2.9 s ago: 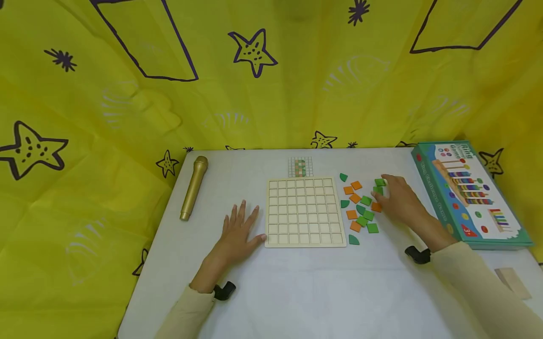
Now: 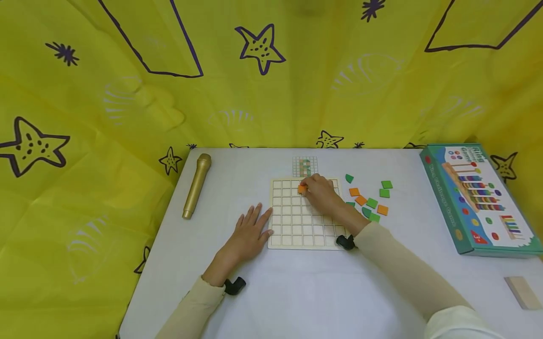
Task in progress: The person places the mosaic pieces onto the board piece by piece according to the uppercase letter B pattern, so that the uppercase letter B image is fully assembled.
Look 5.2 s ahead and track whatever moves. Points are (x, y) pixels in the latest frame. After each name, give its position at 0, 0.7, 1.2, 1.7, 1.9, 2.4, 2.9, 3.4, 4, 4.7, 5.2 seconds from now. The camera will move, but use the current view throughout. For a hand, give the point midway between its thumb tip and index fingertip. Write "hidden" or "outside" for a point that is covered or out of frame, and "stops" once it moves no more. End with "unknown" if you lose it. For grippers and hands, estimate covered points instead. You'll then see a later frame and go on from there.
green square tile: (387, 185) (387, 185) (387, 185) (387, 185) (387, 185) (384, 181) (377, 180) (354, 178) (312, 190) (305, 192) (305, 192)
right hand: (306, 189) (298, 193) (302, 193) (361, 178) (386, 178) (389, 181) (381, 179) (358, 177) (315, 189) (309, 193) (323, 187)

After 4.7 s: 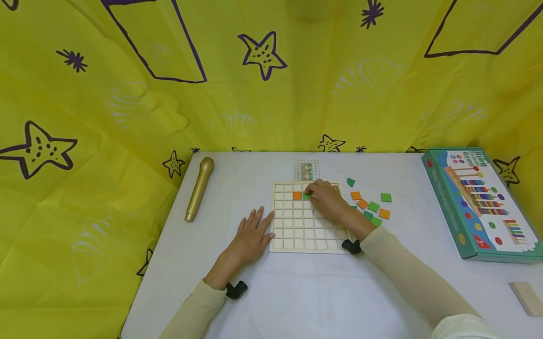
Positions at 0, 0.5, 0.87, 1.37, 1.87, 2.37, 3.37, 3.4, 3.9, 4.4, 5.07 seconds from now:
teal quarter-circle tile: (350, 182) (350, 182) (350, 182) (352, 178) (358, 177) (356, 178) (343, 181) (341, 181) (320, 194) stops
right hand: (311, 197) (325, 191) (355, 178) (357, 179) (365, 177) (361, 179) (346, 182) (345, 182) (322, 194) (319, 198) (355, 188)

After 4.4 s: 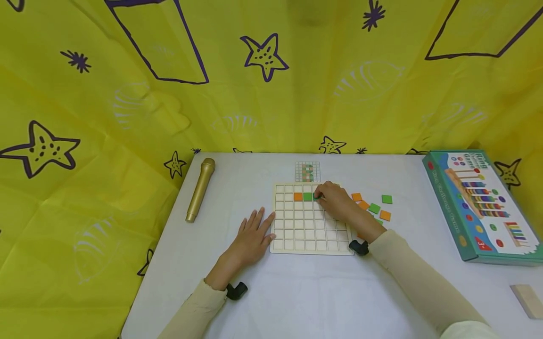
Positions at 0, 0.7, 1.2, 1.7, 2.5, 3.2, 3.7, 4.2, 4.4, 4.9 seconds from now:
green square tile: (387, 199) (387, 198) (387, 198) (383, 193) (353, 190) (308, 204) (298, 205) stops
right hand: (320, 199) (356, 189) (393, 199) (388, 194) (356, 190) (311, 204) (303, 208) (303, 208) (312, 202) (363, 190)

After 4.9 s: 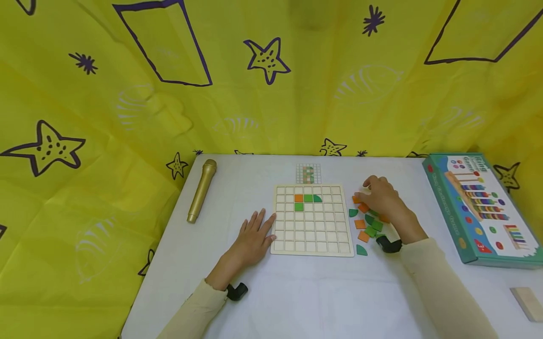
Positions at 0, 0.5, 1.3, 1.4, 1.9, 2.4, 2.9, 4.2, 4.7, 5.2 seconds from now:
orange square tile: (356, 199) (357, 196) (353, 197) (350, 196) (324, 206) (318, 207) stops
orange square tile: (363, 208) (363, 208) (363, 208) (363, 208) (363, 208) (363, 208) hidden (358, 198) (354, 197) (332, 201)
right hand: (363, 192) (364, 198) (355, 196) (352, 196) (327, 207) (322, 209) (334, 206) (362, 198) (358, 196) (336, 201)

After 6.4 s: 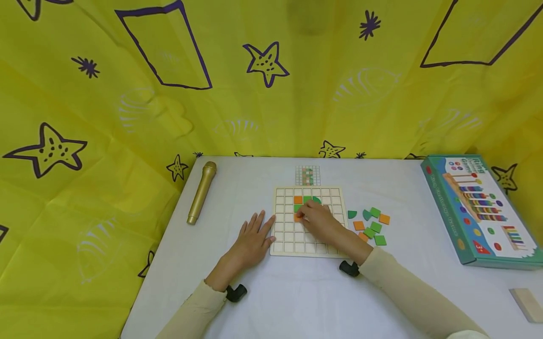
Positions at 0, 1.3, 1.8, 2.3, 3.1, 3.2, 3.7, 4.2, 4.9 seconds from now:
green square tile: (375, 213) (373, 208) (370, 205) (353, 200) (310, 216) stops
right hand: (302, 220) (378, 208) (374, 204) (357, 200) (314, 221) (313, 221) (315, 221) (355, 212) (355, 213)

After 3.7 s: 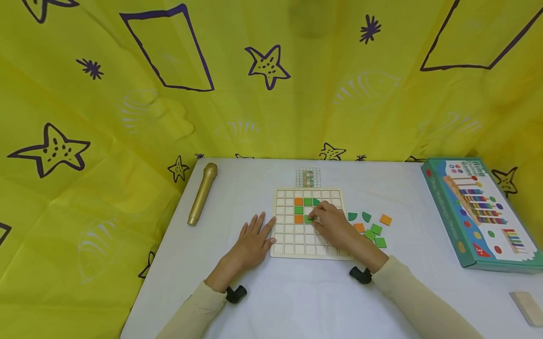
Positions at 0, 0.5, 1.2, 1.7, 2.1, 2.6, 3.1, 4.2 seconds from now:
teal quarter-circle tile: (352, 217) (352, 217) (351, 213) (350, 209) (353, 206) (355, 208) (355, 209) (322, 218)
right hand: (316, 223) (355, 215) (356, 215) (352, 211) (353, 209) (356, 211) (357, 212) (325, 221)

